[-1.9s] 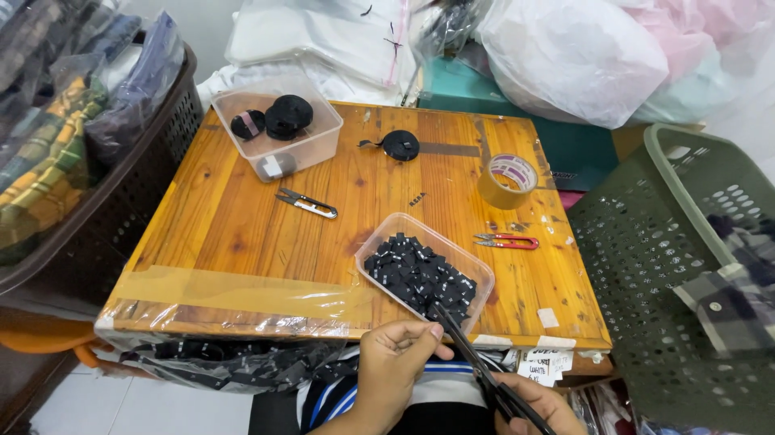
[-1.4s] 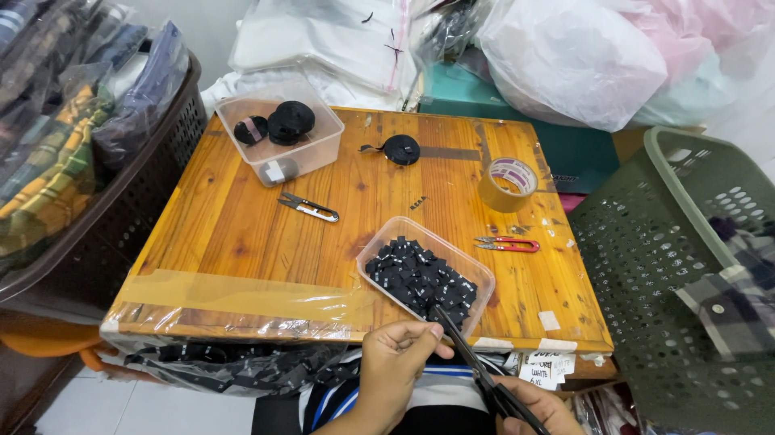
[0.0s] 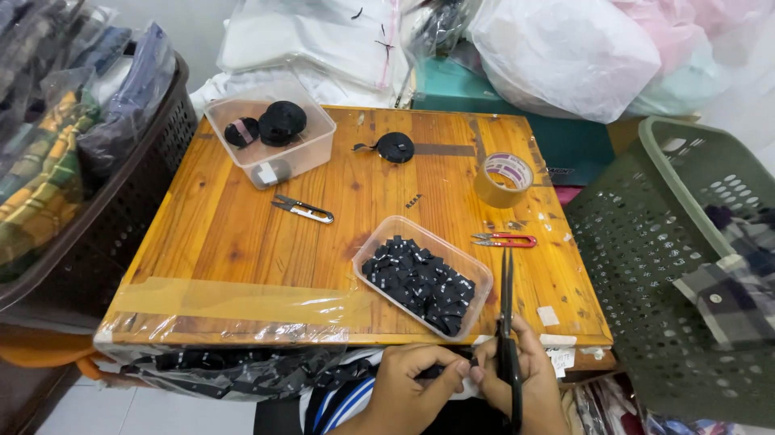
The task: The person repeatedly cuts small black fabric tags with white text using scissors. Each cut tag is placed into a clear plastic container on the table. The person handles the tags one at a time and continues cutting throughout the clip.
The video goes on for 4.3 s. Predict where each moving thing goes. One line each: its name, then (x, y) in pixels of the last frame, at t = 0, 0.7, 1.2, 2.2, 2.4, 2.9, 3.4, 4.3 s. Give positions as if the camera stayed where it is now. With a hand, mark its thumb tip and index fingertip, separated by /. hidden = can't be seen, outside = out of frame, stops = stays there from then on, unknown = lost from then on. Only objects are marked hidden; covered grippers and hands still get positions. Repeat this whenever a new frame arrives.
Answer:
large black scissors: (505, 338) (524, 341) (495, 375) (486, 376) (485, 377) (484, 374) (484, 373) (562, 337)
black fabric tag strip: (464, 362) (417, 334) (430, 317) (424, 315) (425, 316) (427, 316) (428, 316) (462, 355)
left hand: (466, 361)/(469, 373) (435, 334)/(438, 339) (421, 321)/(425, 324) (427, 322)/(434, 323) (428, 323)/(434, 323) (429, 323)/(434, 324) (429, 323)/(434, 323) (452, 350)/(455, 354)
right hand: (472, 369)/(500, 314) (554, 389)/(508, 356) (507, 390)/(499, 392) (493, 406)/(483, 386) (496, 409)/(483, 386) (493, 406)/(480, 386) (495, 404)/(483, 386) (590, 396)/(534, 327)

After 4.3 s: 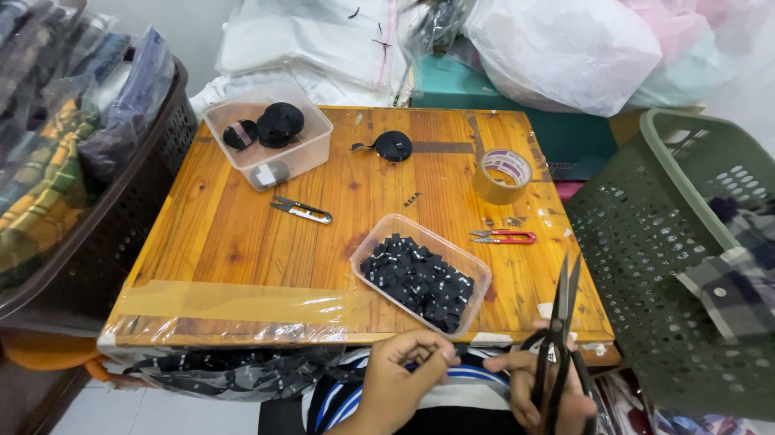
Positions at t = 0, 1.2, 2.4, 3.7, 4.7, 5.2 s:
large black scissors: (557, 336) (535, 329) (483, 373) (514, 356) (536, 329) (501, 364)
black fabric tag strip: (458, 355) (436, 343) (421, 315) (432, 326) (468, 363) (421, 318)
left hand: (448, 350)/(451, 354) (443, 345)/(443, 348) (422, 321)/(429, 326) (435, 333)/(439, 334) (462, 364)/(461, 372) (422, 324)/(427, 324)
right hand: (584, 395)/(530, 326) (517, 369)/(510, 321) (493, 390)/(482, 379) (520, 397)/(491, 342) (504, 354)/(514, 317) (527, 396)/(474, 348)

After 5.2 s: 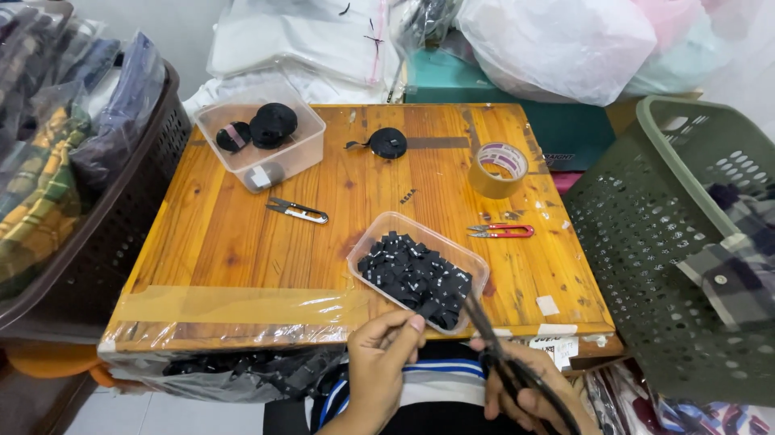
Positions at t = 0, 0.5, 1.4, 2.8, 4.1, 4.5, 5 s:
large black scissors: (500, 359) (490, 369) (486, 371) (509, 350) (511, 333) (540, 325) (507, 368)
black fabric tag strip: (420, 314) (416, 307) (422, 317) (418, 312) (456, 358) (463, 350) (432, 314)
left hand: (420, 320)/(426, 320) (413, 314)/(420, 308) (424, 323)/(430, 328) (417, 314)/(424, 323) (463, 360)/(464, 361) (452, 350)/(455, 355) (423, 320)/(430, 314)
right hand: (526, 390)/(474, 343) (498, 385)/(460, 363) (498, 384)/(459, 366) (538, 385)/(483, 357) (473, 355)/(493, 319) (501, 347)/(517, 315) (518, 395)/(476, 366)

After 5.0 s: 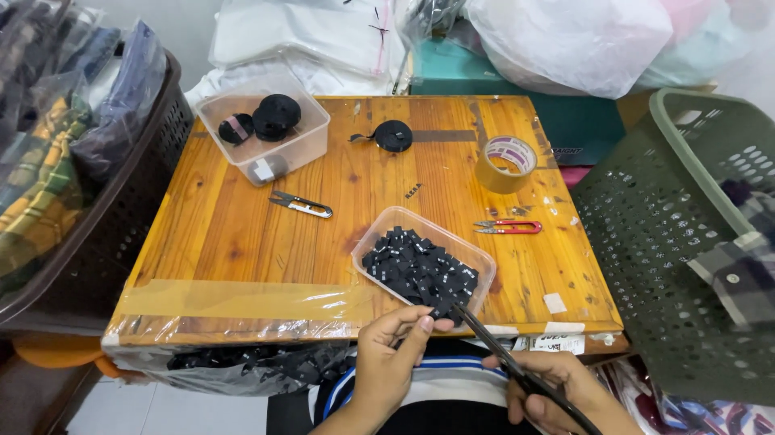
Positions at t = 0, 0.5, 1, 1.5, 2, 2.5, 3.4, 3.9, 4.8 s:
large black scissors: (515, 369) (502, 369) (500, 367) (494, 360) (508, 358) (518, 326) (494, 352) (583, 327) (540, 335)
black fabric tag strip: (438, 313) (440, 322) (441, 319) (436, 313) (435, 314) (465, 349) (448, 368) (480, 342) (466, 340)
left hand: (428, 319)/(435, 312) (442, 327)/(447, 323) (443, 324)/(453, 320) (436, 320)/(445, 317) (435, 317)/(441, 316) (465, 356)/(467, 352) (427, 354)/(460, 314) (448, 370)/(475, 338) (453, 345)/(459, 338)
right hand: (526, 397)/(483, 365) (501, 392)/(477, 371) (499, 382)/(475, 375) (492, 369)/(470, 374) (504, 370)/(480, 363) (475, 346)/(493, 308) (457, 372)/(472, 331) (532, 326)/(561, 312) (495, 359)/(520, 324)

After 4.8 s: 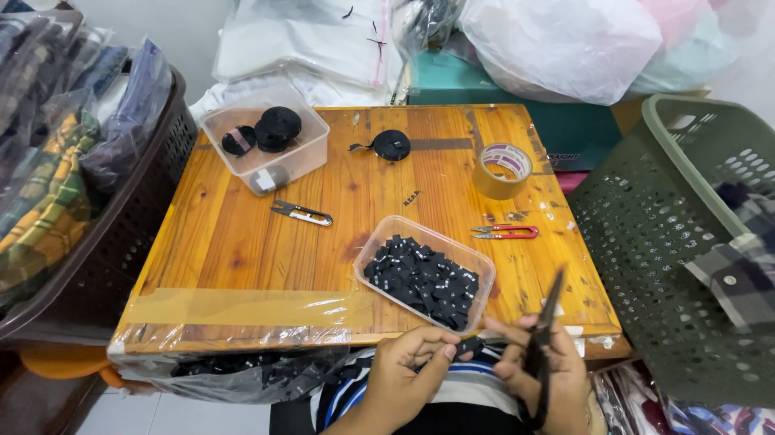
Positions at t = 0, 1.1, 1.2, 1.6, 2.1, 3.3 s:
large black scissors: (540, 342) (563, 348) (582, 335) (535, 365) (599, 343) (607, 330)
black fabric tag strip: (466, 347) (489, 366) (490, 358) (479, 367) (487, 352) (509, 354)
left hand: (453, 351)/(459, 344) (446, 357)/(455, 341) (448, 359)/(458, 345) (470, 367)/(466, 359) (448, 348)/(449, 347) (422, 386)/(424, 391)
right hand: (495, 365)/(520, 331) (539, 373)/(536, 334) (553, 350)/(556, 318) (492, 393)/(513, 347) (574, 370)/(567, 323) (557, 335)/(579, 316)

